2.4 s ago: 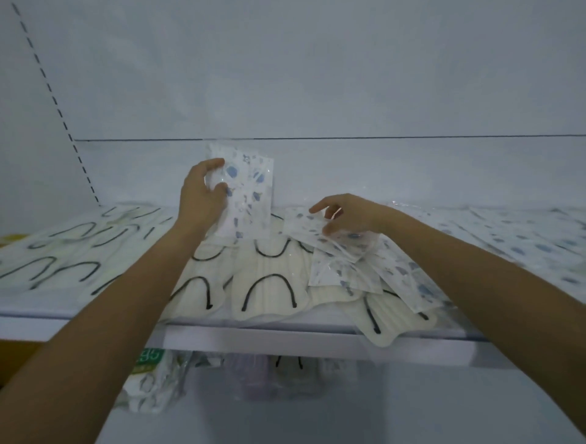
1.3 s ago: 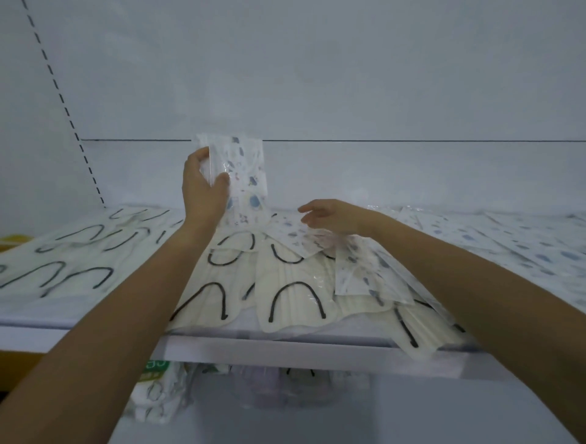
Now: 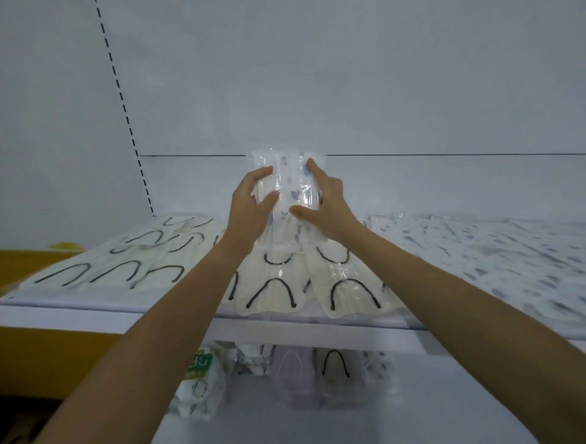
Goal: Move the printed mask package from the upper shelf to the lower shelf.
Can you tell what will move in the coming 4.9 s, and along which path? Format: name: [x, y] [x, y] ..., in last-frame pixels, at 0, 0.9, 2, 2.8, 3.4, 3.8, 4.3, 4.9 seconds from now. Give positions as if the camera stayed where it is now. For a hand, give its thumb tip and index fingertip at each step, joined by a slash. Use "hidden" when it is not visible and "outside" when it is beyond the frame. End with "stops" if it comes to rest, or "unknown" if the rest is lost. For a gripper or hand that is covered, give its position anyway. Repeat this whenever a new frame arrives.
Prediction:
stack of blue-printed mask packages: [287, 197] [297, 207] outside outside [390, 361] [395, 369] stops
left hand: [276, 192]/[273, 169] [292, 217]/[272, 178] outside outside [347, 391]/[343, 374] [345, 389]/[342, 369] outside/[364, 429] [431, 281]/[434, 256]
right hand: [292, 208]/[314, 161] [316, 213]/[333, 177] outside outside [395, 367]/[388, 353] [391, 366]/[388, 348] outside/[390, 436] [510, 249]/[494, 215]

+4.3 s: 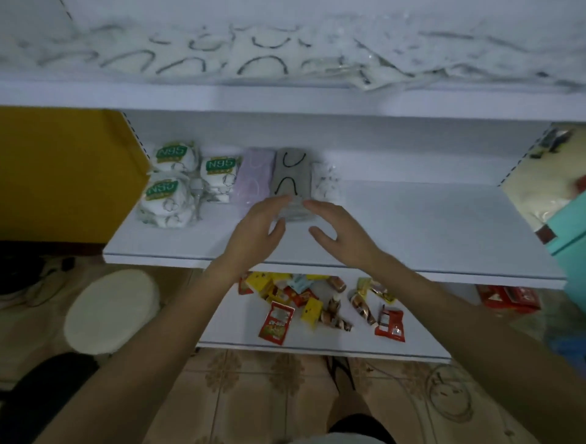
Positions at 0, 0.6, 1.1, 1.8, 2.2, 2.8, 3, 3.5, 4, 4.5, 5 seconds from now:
stack of blue-printed mask packages: hidden hidden [349, 43] outside outside outside outside outside outside outside outside
left hand: [284, 220]/[286, 200] [327, 9]/outside [348, 44]/[329, 22] outside outside outside outside outside outside outside outside
right hand: [311, 227]/[306, 204] outside [419, 9]/outside [403, 47]/[401, 6] outside outside [438, 25]/[426, 11] [420, 34]/[430, 2] outside [467, 36]/[461, 12] [422, 51]/[435, 11]

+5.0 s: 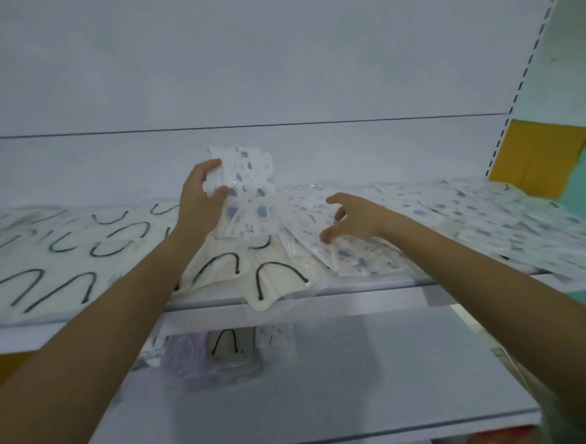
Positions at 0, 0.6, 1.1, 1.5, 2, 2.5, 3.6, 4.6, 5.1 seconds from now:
stack of blue-printed mask packages: [244, 192] [260, 198] [255, 186] [252, 170] [239, 182] [249, 189] outside [272, 321] [275, 339]
left hand: [224, 187]/[218, 161] [223, 187]/[224, 169] [241, 179]/[229, 164] [231, 163]/[207, 151] [215, 199]/[203, 153] [214, 205]/[216, 165] outside [243, 356]/[240, 344] [236, 379]/[235, 359]
right hand: [318, 237]/[325, 199] [301, 186]/[301, 159] [265, 179]/[286, 145] [264, 167]/[290, 128] [267, 189]/[274, 151] [286, 208]/[280, 157] outside [285, 331]/[283, 319] [278, 361]/[277, 339]

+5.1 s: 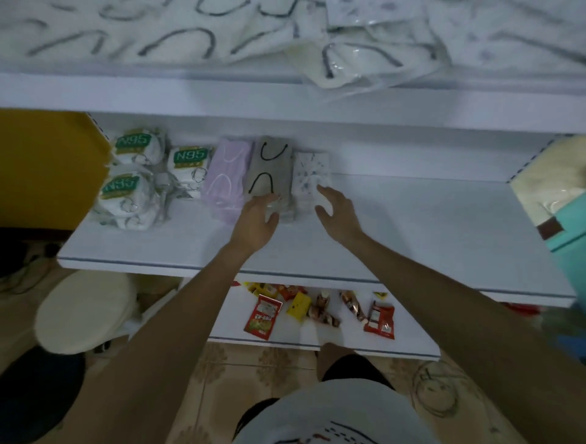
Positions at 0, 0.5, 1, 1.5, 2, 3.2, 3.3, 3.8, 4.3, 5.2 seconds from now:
stack of blue-printed mask packages: hidden hidden outside [373, 10] outside outside outside outside outside outside
left hand: [273, 213]/[274, 196] [329, 125]/[352, 88] outside [347, 6]/outside outside outside outside outside outside outside
right hand: [317, 206]/[318, 187] [411, 85]/[398, 24] outside [454, 28]/outside outside outside outside outside outside outside

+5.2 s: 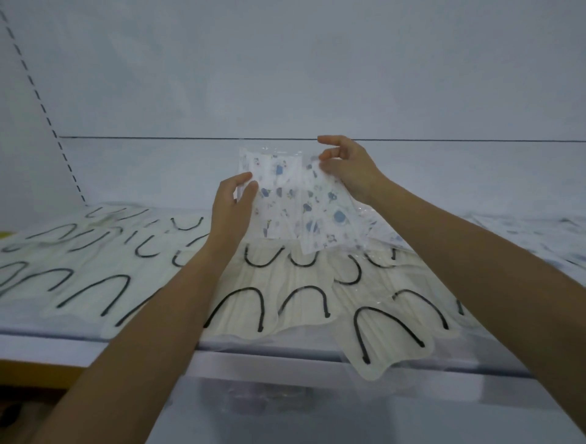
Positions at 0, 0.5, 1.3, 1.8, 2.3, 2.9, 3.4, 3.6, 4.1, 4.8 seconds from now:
stack of blue-printed mask packages: [288, 197] [289, 176] [307, 171] [333, 200] [339, 197] [358, 194] [319, 189] [319, 192] [310, 201] [312, 199]
left hand: [251, 181]/[251, 171] [250, 156]/[255, 157] [294, 163]/[290, 137] [312, 202]/[315, 176] [317, 194]/[322, 167] [334, 198]/[333, 169] [294, 191]/[299, 166] [294, 193]/[301, 170] [285, 200]/[288, 178] [287, 201]/[290, 175]
right hand: [323, 166]/[318, 143] [325, 125]/[321, 101] [416, 259]/[415, 215] [422, 237]/[412, 203] [434, 214]/[421, 184] [421, 171]/[417, 150] [388, 243]/[378, 211] [392, 226]/[386, 200] [388, 201]/[385, 186] [385, 206]/[376, 189]

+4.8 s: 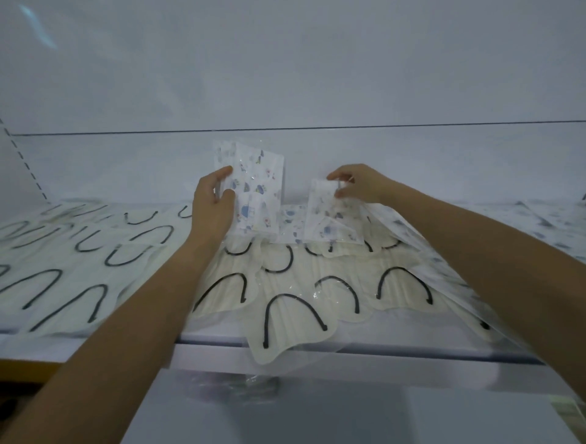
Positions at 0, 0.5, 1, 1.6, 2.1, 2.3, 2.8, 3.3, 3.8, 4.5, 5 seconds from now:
stack of blue-printed mask packages: [252, 189] [263, 185] [231, 179] [225, 146] [300, 176] [317, 183] [349, 220] [377, 233] [390, 207] [390, 208] [373, 192]
left hand: [225, 191]/[228, 166] [246, 184]/[239, 165] [215, 183]/[205, 161] [205, 141]/[205, 124] [284, 185]/[273, 153] [300, 199]/[269, 146] [328, 232]/[312, 176] [344, 235]/[352, 191] [364, 215]/[369, 172] [372, 212]/[366, 182] [356, 212]/[331, 179]
right hand: [334, 195]/[327, 177] [279, 155]/[278, 130] [305, 216]/[307, 193] [320, 168]/[311, 138] [329, 143]/[346, 99] [333, 186]/[326, 168] [370, 220]/[376, 175] [487, 220]/[471, 208] [448, 247]/[449, 209] [473, 187]/[472, 155] [436, 231]/[426, 208]

